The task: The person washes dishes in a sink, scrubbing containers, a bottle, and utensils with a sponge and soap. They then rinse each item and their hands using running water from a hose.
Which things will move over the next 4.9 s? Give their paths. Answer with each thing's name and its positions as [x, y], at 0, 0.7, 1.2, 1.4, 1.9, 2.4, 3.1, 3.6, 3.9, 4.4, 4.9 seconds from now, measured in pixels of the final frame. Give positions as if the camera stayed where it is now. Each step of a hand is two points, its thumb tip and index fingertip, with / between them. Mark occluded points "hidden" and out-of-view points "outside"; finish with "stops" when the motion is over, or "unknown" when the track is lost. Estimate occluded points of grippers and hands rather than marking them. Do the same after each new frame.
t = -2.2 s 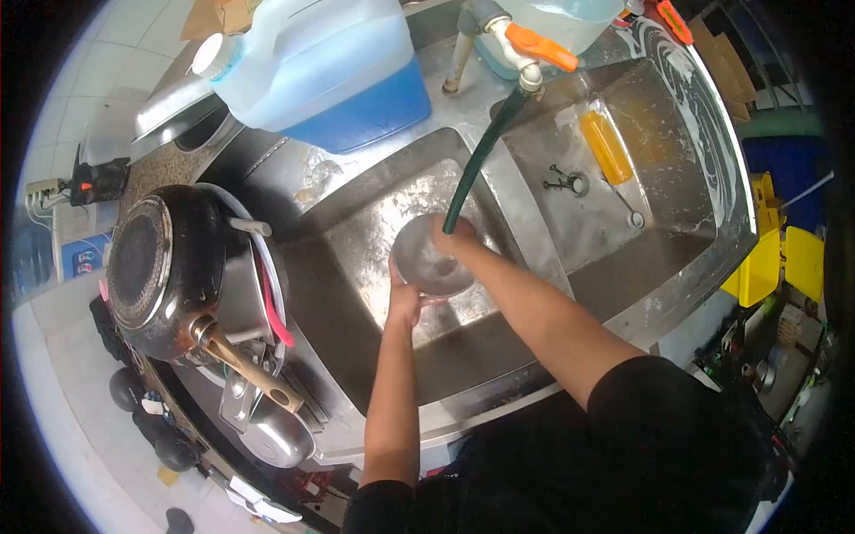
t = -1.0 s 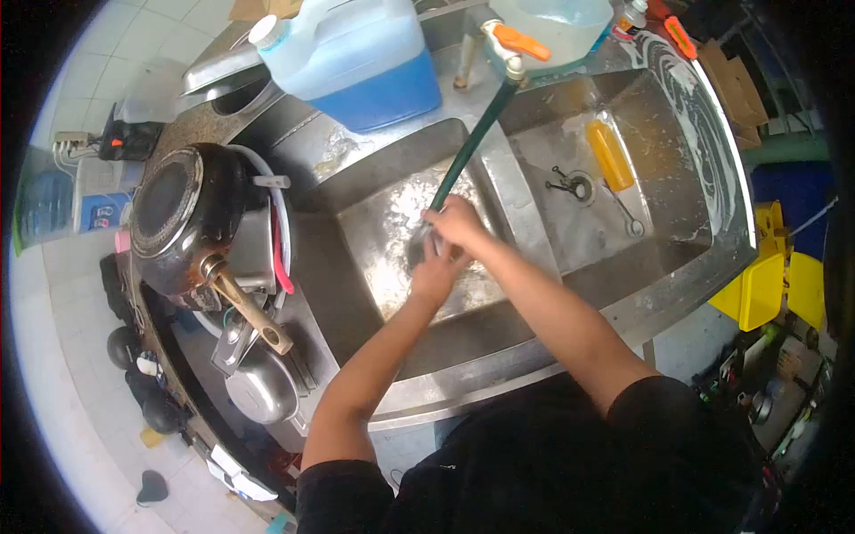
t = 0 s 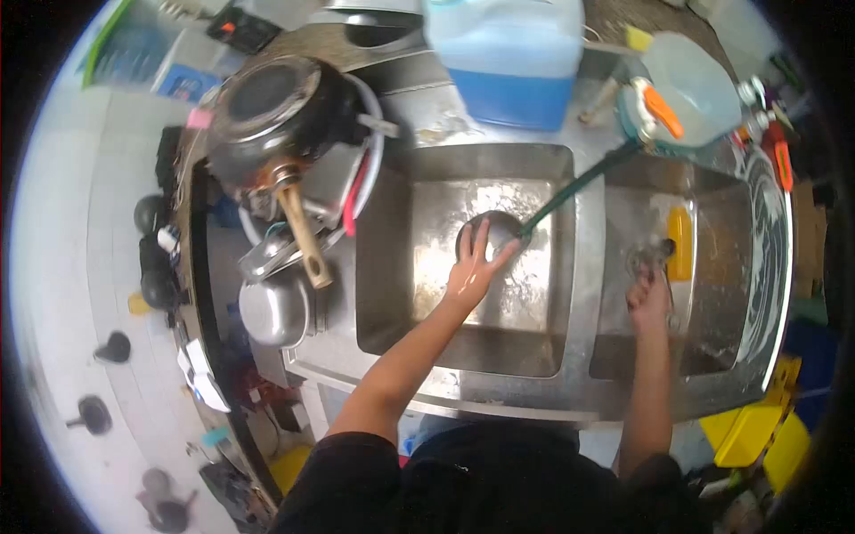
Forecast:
stainless steel bowl: [490, 239] [256, 346] [257, 314] [270, 308] stops
bunch of black measuring spoons: [651, 262] [511, 231] [508, 240] [513, 238] [516, 244] [524, 246] [525, 259] [478, 281] [495, 252] [496, 273] [488, 254]
long metal measuring scoop: [670, 302] [670, 302] [670, 302] [670, 302] [670, 302] [670, 302] [641, 298] [486, 286] [498, 260] [499, 277] [489, 258]
left hand: [473, 266]/[515, 244] [231, 399]/[202, 381] [252, 359]/[263, 350] [269, 359]/[267, 338] [382, 346]/[373, 335] [530, 233]/[534, 236] [512, 228]/[530, 247] [496, 252]/[510, 266] [512, 245]/[514, 246] [511, 261]/[512, 274] [496, 263]/[490, 245]
right hand: [658, 265]/[645, 269] [500, 225]/[501, 231] [498, 234]/[495, 241] [503, 230]/[505, 237] [506, 234]/[511, 236] [545, 297]/[546, 285] [640, 310]/[641, 307] [501, 277]/[500, 271] [530, 227]/[545, 221] [515, 203]/[526, 206] [509, 214]/[519, 219]

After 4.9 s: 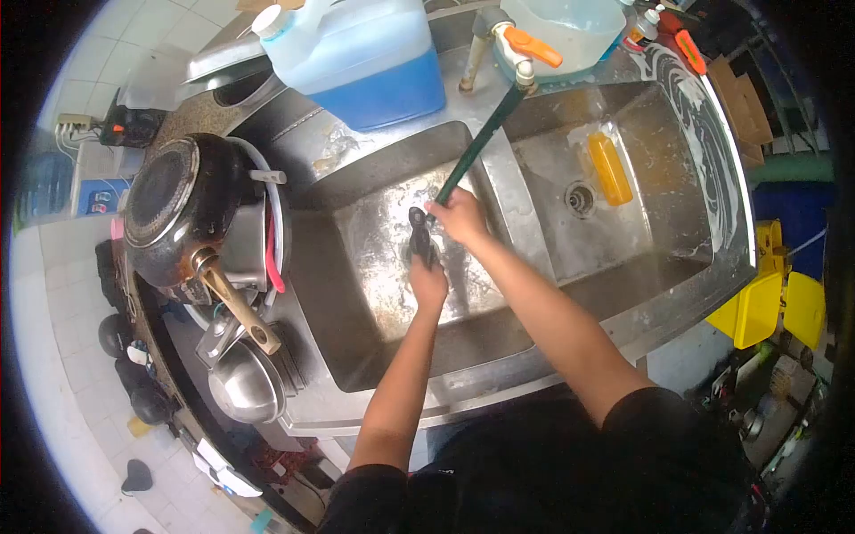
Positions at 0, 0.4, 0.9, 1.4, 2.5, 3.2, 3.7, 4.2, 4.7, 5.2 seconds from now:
bunch of black measuring spoons: [423, 254] [417, 271] [405, 272] [187, 359] hidden hidden hidden hidden hidden hidden
long metal measuring scoop: [425, 258] [418, 274] [405, 275] hidden hidden hidden hidden hidden hidden hidden
orange plastic bottle: [609, 168] [609, 168] [609, 168] [609, 168] [599, 183] [450, 231] [452, 238] [441, 259] [466, 248] [411, 268]
metal spoon: hidden hidden hidden hidden hidden [611, 132] [611, 132] [588, 158] [556, 228] [421, 251]
small translucent bottle cap: hidden hidden hidden hidden hidden [583, 201] [578, 206] [572, 211] [565, 216] [430, 239]
left hand: [434, 260]/[421, 245] [425, 280]/[411, 266] [416, 276]/[415, 275] [180, 380]/[175, 357] [428, 337]/[418, 331] [469, 229]/[451, 207] [467, 245]/[447, 219] [451, 254]/[432, 232] [470, 227]/[446, 214] [425, 268]/[399, 248]
right hand: [425, 209]/[437, 209] [425, 208]/[439, 207] [436, 230]/[438, 226] [418, 247]/[420, 244] [603, 183]/[589, 188] [582, 204]/[586, 192] [586, 152]/[593, 148] [584, 168]/[593, 170] [565, 227]/[552, 232] [425, 222]/[428, 235]

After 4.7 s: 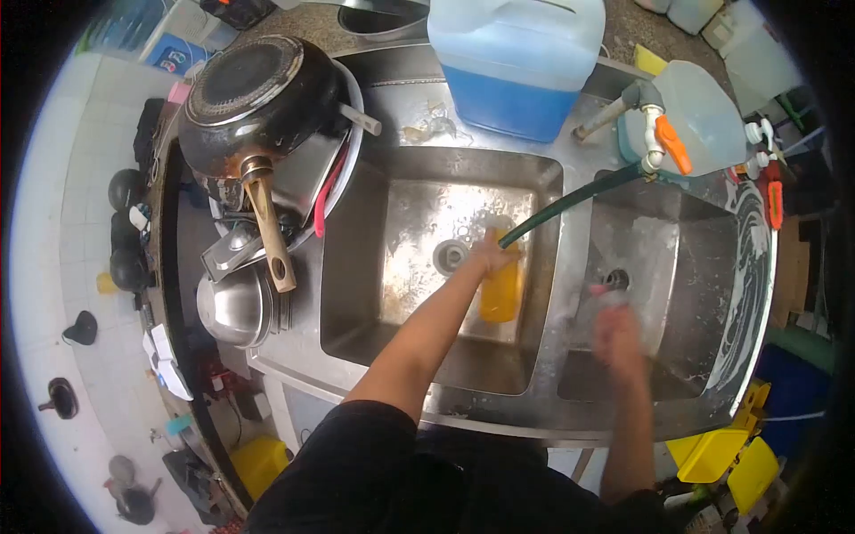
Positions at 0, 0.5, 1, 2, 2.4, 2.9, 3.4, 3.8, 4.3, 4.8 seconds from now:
orange plastic bottle: [501, 276] [440, 274] [428, 299] [486, 271] [469, 288] [487, 305] [476, 316] [476, 291] [482, 274] [470, 274]
metal spoon: [612, 314] [472, 265] [482, 259] [553, 371] [548, 275] [511, 294] [526, 283] [515, 327] [494, 362] [476, 363]
small translucent bottle cap: [611, 299] [476, 252] hidden hidden hidden hidden [499, 259] [506, 304] [498, 338] [487, 347]
left hand: [516, 260]/[498, 236] [457, 276]/[442, 246] [443, 283]/[425, 259] [493, 274]/[486, 239] [479, 252]/[493, 270] [464, 260]/[481, 261] [474, 310]/[478, 268] [482, 291]/[479, 251] [498, 279]/[491, 242] [496, 282]/[482, 241]
right hand: [607, 309]/[593, 307] [480, 235]/[476, 248] [476, 235]/[473, 234] [539, 348]/[522, 345] [511, 247]/[524, 248] [475, 276]/[493, 254] [485, 266]/[503, 256] [494, 303]/[498, 302] [487, 346]/[496, 340] [481, 350]/[485, 346]

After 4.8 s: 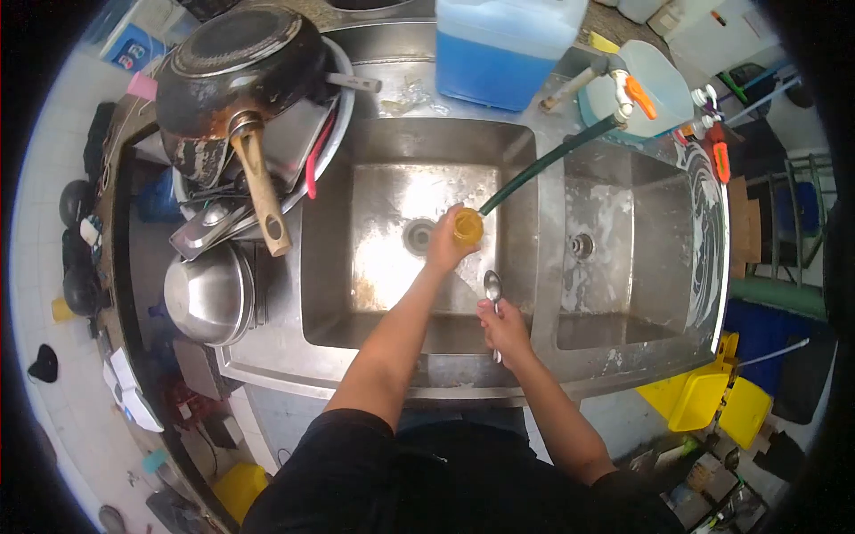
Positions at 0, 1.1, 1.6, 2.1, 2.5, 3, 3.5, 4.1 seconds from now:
orange plastic bottle: [466, 228] [377, 301] [439, 251] [471, 225] [458, 243] [565, 340] [688, 374] [738, 350]
metal spoon: [494, 307] [345, 159] [187, 243] hidden hidden hidden hidden hidden
small translucent bottle cap: [484, 307] [286, 400] [284, 426] [319, 457] [312, 427] hidden hidden hidden
left hand: [480, 245]/[464, 206] [294, 399]/[285, 388] [288, 426]/[282, 421] [325, 453]/[311, 446] [327, 417]/[315, 412] [527, 284]/[547, 265] [683, 301]/[688, 307] [718, 329]/[724, 312]
right hand: [479, 311]/[480, 308] [322, 173]/[322, 152] [194, 242]/[193, 226] [449, 239]/[496, 222] [446, 252]/[474, 227] [523, 338]/[583, 288] [690, 378]/[702, 347] [736, 350]/[737, 332]

